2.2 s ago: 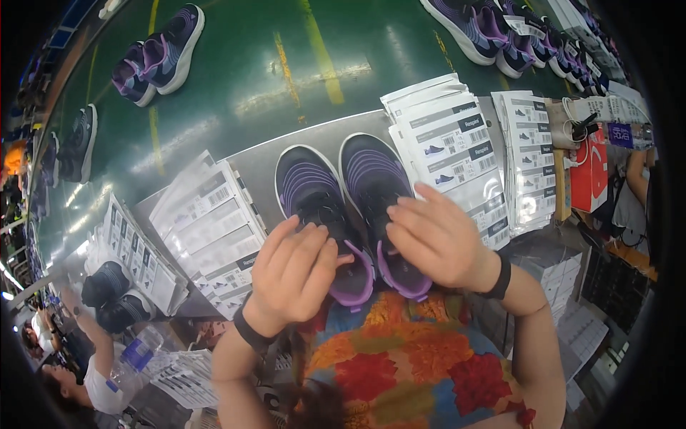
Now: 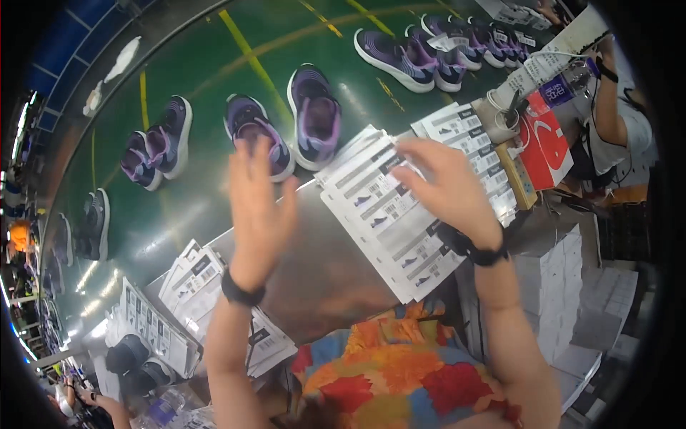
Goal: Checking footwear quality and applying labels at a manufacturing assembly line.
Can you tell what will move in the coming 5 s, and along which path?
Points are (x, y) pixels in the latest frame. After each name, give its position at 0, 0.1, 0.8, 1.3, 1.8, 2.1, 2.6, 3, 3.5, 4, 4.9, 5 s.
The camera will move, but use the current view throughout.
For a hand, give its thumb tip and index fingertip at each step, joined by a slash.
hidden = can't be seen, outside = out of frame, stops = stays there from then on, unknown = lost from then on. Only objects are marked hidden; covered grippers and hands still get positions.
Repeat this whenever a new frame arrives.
purple and navy sneaker: (140, 161) (140, 161) (140, 161) (140, 161) (140, 161) (140, 161) (170, 189) (271, 286) (294, 277) (287, 279) (281, 282) (280, 284)
purple and navy sneaker: (171, 136) (171, 136) (171, 136) (171, 136) (171, 136) (171, 136) (221, 176) (319, 265) (347, 252) (336, 251) (337, 257) (334, 261)
barcode shoe label: (418, 255) (418, 255) (429, 246) (509, 240) (330, 82) (331, 79) (286, 62) stops
left hand: (283, 177)/(260, 140) (372, 251)/(368, 201) (397, 278)/(393, 228) (401, 276)/(391, 224) (305, 233)/(274, 177) (207, 155)/(177, 133) (236, 227)/(219, 215) (295, 337)/(282, 330) (315, 296)/(297, 274) (316, 295)/(291, 274) (313, 303)/(298, 292) (311, 305)/(296, 295)
right hand: (382, 172)/(385, 142) (445, 218)/(452, 201) (450, 220)/(452, 215) (539, 217)/(544, 211) (341, 92)/(380, 67) (347, 131)/(345, 115) (358, 285)/(353, 205) (341, 307)/(331, 261) (382, 271)/(362, 253) (371, 268)/(351, 252) (368, 276)/(348, 264) (364, 282)/(345, 268)

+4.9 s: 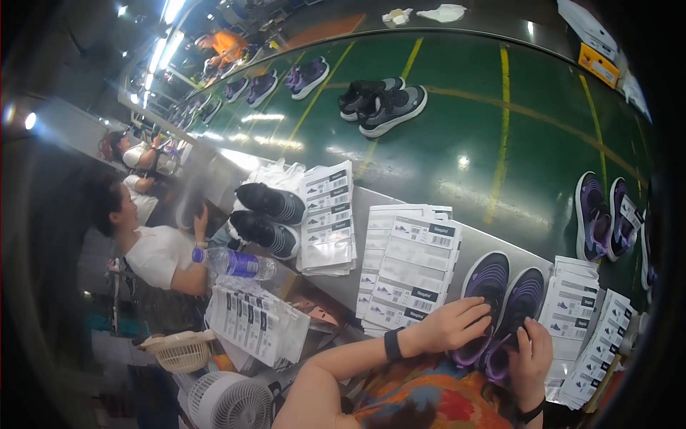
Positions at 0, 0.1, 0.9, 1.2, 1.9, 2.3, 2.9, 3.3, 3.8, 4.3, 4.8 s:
purple and navy sneaker: (480, 300) (479, 301) (478, 302) (480, 301) (479, 301) (488, 314) (514, 297) (487, 304) (518, 303) (507, 291) (552, 189)
purple and navy sneaker: (516, 320) (513, 320) (514, 319) (517, 317) (515, 317) (524, 329) (538, 318) (520, 319) (542, 321) (543, 332) (590, 224)
left hand: (477, 333)/(485, 317) (474, 332)/(482, 317) (473, 330)/(481, 315) (479, 330)/(486, 313) (484, 326)/(488, 310) (508, 285)/(510, 276) (518, 262)/(515, 262) (460, 332)/(484, 318) (476, 315)/(512, 271) (554, 278)/(559, 235) (529, 187)/(535, 166)
right hand: (512, 350)/(522, 331) (507, 351)/(518, 331) (505, 348)/(516, 330) (512, 347)/(520, 329) (514, 345)/(525, 326) (535, 298)/(537, 291) (539, 272)/(535, 283) (508, 355)/(517, 333) (542, 349)/(558, 309) (539, 360)/(549, 328) (592, 246)/(595, 226)

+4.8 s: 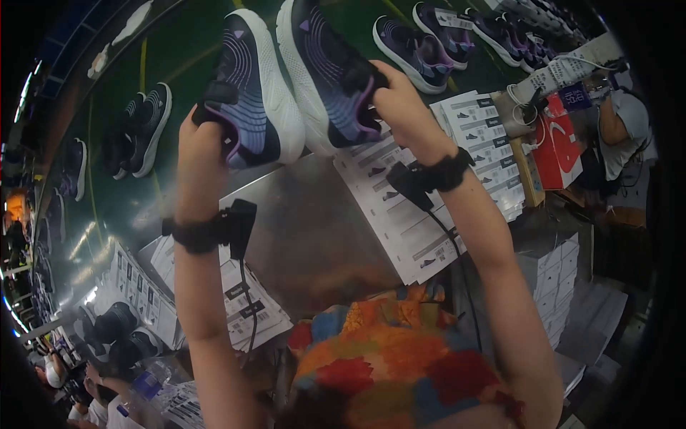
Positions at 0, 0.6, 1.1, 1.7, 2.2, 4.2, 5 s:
purple and navy sneaker: (249, 94) (275, 73) stops
purple and navy sneaker: (327, 77) (364, 65) (364, 65) (364, 65) (343, 46) (395, 67) (395, 67)
black and gray sneaker: (121, 137) (121, 137) (121, 137) (121, 137) (121, 137) (121, 137) (281, 256)
black and gray sneaker: (148, 130) (148, 130) (148, 130) (148, 130) (148, 130) (148, 130) (343, 227)
barcode shoe label: hidden (401, 176) (396, 183) (483, 190) (463, 74) (424, 11) (424, 11)
left hand: (226, 119)/(226, 91) (381, 215)/(370, 161) (378, 225)/(361, 170) (364, 182)/(375, 138) (377, 116)/(369, 90) (174, 144)/(160, 129) (282, 294)/(270, 284)
right hand: (354, 92)/(345, 71) (430, 164)/(432, 156) (425, 163)/(424, 160) (516, 214)/(527, 213) (483, 83)/(492, 89) unknown

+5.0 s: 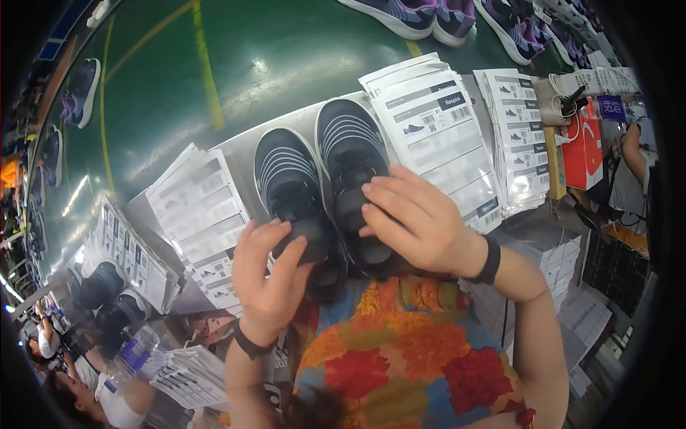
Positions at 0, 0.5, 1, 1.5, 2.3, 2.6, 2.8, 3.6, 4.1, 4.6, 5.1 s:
black and gray sneaker: (298, 209) (290, 213) (303, 218) (315, 242) (244, 21) (311, 7) stops
black and gray sneaker: (359, 184) (375, 216) (358, 194) (380, 210) (344, 3) outside stops
black and gray sneaker: (121, 313) (121, 313) (121, 313) (121, 313) (121, 313) (121, 313) (121, 313) (121, 313) (121, 313) (130, 299) (107, 304)
black and gray sneaker: (101, 285) (101, 285) (101, 285) (101, 285) (101, 285) (101, 285) (101, 285) (101, 285) (101, 285) (104, 277) (82, 273)
barcode shoe label: (525, 181) (525, 181) (525, 181) (525, 181) (525, 181) (525, 181) (525, 181) (583, 258) outside outside outside
left hand: (301, 256)/(290, 242) (271, 166)/(263, 167) (321, 260)/(312, 247) (296, 266)/(305, 202) (213, 53)/(212, 37) (258, 28)/outside (439, 112)/(465, 83) (480, 163)/(502, 135) (173, 288)/(133, 254) (85, 280)/(81, 298) (77, 280)/(70, 293)
right hand: (373, 227)/(365, 200) (327, 134)/(340, 141) (370, 227)/(369, 213) (411, 216)/(373, 175) (359, 21)/(350, 2) (434, 136)/(428, 115) (543, 165)/(541, 163) (603, 260)/(587, 253) outside outside (400, 126)/(386, 64)

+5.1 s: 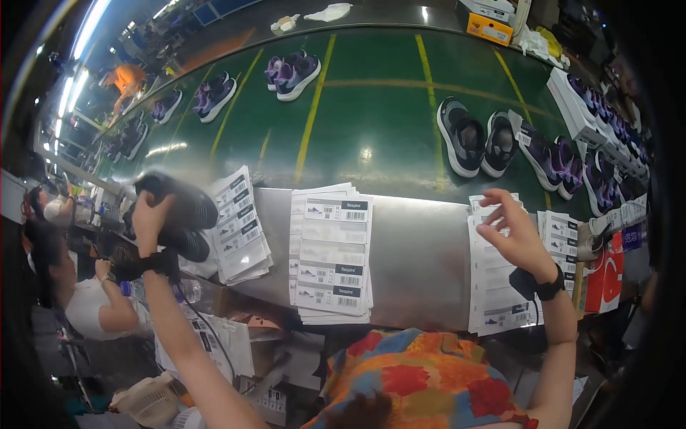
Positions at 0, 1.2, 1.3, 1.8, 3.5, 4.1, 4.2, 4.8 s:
black and gray sneaker: (177, 238) (311, 282) (310, 290) (305, 292) (396, 240) (501, 246) (505, 248) (534, 253)
black and gray sneaker: (182, 199) (342, 258) (345, 263) (343, 267) (493, 252) (543, 260) (544, 260) (550, 264)
barcode shoe label: (557, 282) (557, 282) (557, 282) (557, 282) (557, 282) (557, 282) (557, 282) (543, 282)
left hand: (174, 199)/(154, 201) (302, 279)/(295, 266) (297, 265)/(291, 256) (289, 243)/(287, 246) (326, 261)/(328, 228) (475, 260)/(482, 232) (477, 259)/(484, 233) (554, 254)/(555, 254)
right hand: (483, 229)/(487, 192) (332, 251)/(329, 240) (324, 231)/(328, 229) (312, 228)/(320, 231) (496, 309)/(513, 267) (536, 281)/(547, 262) (538, 281)/(548, 265) (564, 284)/(567, 280)

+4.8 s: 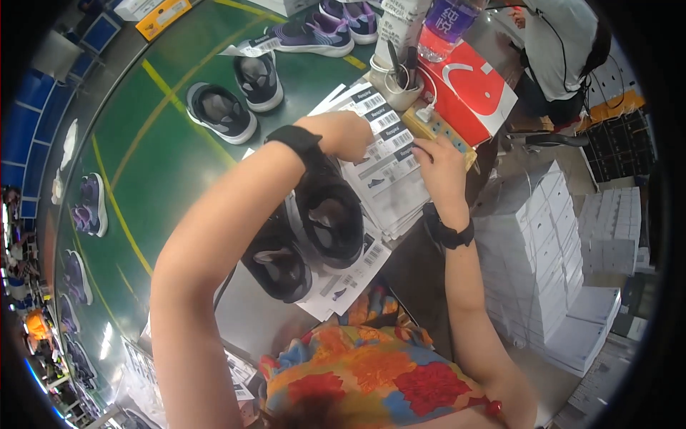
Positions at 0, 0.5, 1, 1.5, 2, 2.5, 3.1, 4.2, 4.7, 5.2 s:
black and gray sneaker: (274, 255) (274, 255) (274, 255) (274, 255) (274, 224) (254, 195) (488, 55) (466, 72) stops
black and gray sneaker: (327, 209) (327, 209) (327, 209) (327, 209) (320, 194) (344, 248) (513, 100) (509, 106) stops
barcode shoe label: (390, 172) (432, 191) (309, 285) (340, 276) (349, 183) (298, 311) (537, 100) (538, 93) stops
left hand: (363, 146)/(371, 139) (368, 131)/(369, 132) (263, 320)/(270, 285) (256, 322)/(251, 274) (365, 277)/(336, 246) (269, 360)/(265, 322) (489, 125)/(486, 93) (416, 423)/outside unknown
right hand: (416, 150)/(417, 142) (489, 181)/(492, 180) (390, 228)/(396, 221) (392, 223)/(410, 185) (341, 184)/(350, 120) (489, 199)/(483, 200) (507, 257)/(500, 263) (501, 155)/(513, 142) (515, 134)/(507, 126) (521, 126)/(508, 119)

